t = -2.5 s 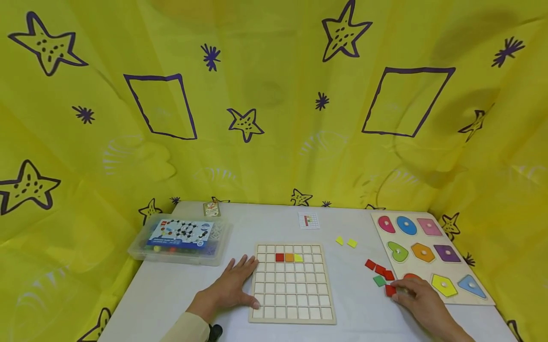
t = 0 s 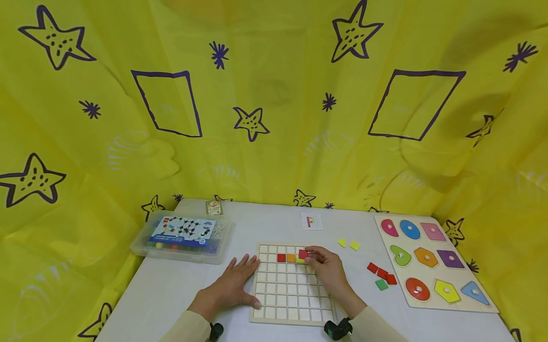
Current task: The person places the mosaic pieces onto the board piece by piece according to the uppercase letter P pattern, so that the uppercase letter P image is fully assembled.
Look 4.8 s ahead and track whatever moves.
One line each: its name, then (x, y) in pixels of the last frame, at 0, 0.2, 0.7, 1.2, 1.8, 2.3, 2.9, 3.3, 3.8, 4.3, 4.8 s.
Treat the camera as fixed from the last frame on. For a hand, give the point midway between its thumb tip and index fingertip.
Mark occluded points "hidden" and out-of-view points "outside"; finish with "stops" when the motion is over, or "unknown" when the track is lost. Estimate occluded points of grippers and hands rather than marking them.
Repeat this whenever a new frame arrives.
red square mosaic tile: (303, 254) (296, 255) (287, 262) (282, 266) stops
right hand: (309, 256) (302, 257) (291, 264) (288, 267) (287, 269) (287, 267) (308, 256) (345, 250) (383, 258) (399, 273) (396, 278)

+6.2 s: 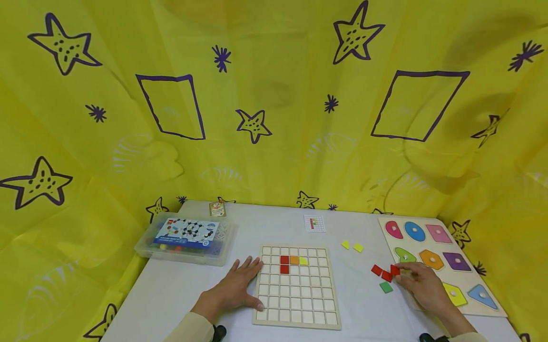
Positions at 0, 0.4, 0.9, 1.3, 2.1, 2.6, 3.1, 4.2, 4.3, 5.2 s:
red square mosaic tile: (395, 270) (395, 263) (383, 254) (368, 246) (329, 247) (317, 251) (306, 257) (285, 278) stops
right hand: (400, 272) (400, 265) (390, 256) (375, 249) (336, 247) (324, 251) (311, 259) (289, 280) stops

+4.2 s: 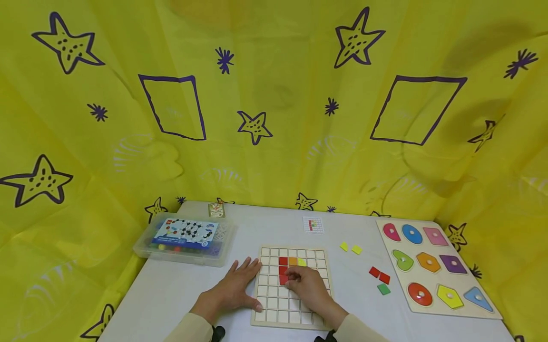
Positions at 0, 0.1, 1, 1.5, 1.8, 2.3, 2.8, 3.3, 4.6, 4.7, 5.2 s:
red square mosaic tile: (384, 278) (384, 278) (384, 278) (384, 278) (384, 278) (384, 278) (384, 278) (385, 277) (387, 264) (387, 261) (376, 252)
right hand: (288, 281) (288, 282) (288, 279) (301, 268) (326, 260) (366, 259) (389, 269) (391, 276) (393, 265) (393, 262) (383, 254)

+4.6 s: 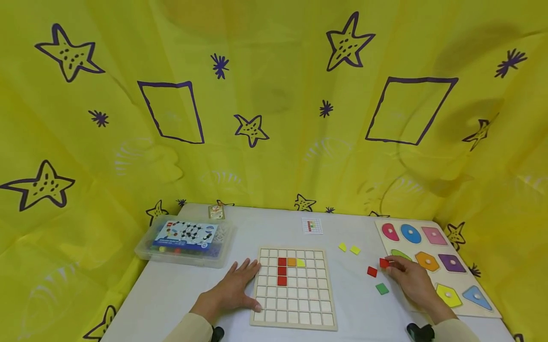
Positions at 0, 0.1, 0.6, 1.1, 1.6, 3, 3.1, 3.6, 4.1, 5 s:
red square mosaic tile: (384, 263) (384, 260) (374, 252) (355, 250) (340, 251) (310, 263) (306, 266) (291, 278) (287, 285) (284, 288)
right hand: (391, 264) (391, 262) (381, 254) (363, 251) (348, 252) (315, 264) (311, 267) (296, 279) (291, 286) (288, 289)

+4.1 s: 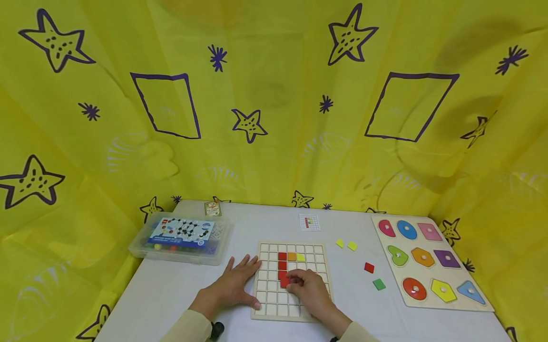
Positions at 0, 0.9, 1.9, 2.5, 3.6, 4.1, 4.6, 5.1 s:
red square mosaic tile: (369, 268) (369, 268) hidden (369, 266) (365, 258) (356, 249) (341, 247) (330, 251)
right hand: (289, 284) (287, 287) (349, 259) (370, 264) (370, 261) (364, 252) (350, 249) (338, 253)

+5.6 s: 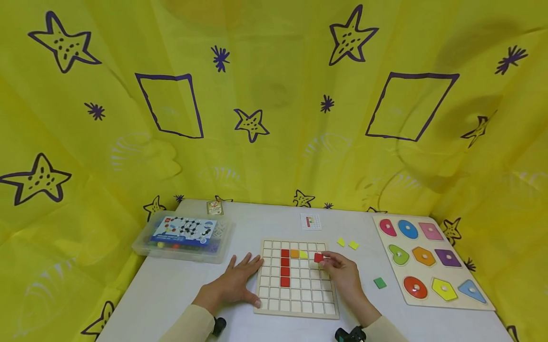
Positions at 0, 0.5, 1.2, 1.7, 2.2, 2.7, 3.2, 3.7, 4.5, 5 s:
red square mosaic tile: (319, 257) (296, 277) (285, 293) stops
right hand: (325, 259) (300, 279) (291, 295) (290, 295) (295, 287) (318, 269) (357, 262) (381, 275) (384, 276) (385, 279)

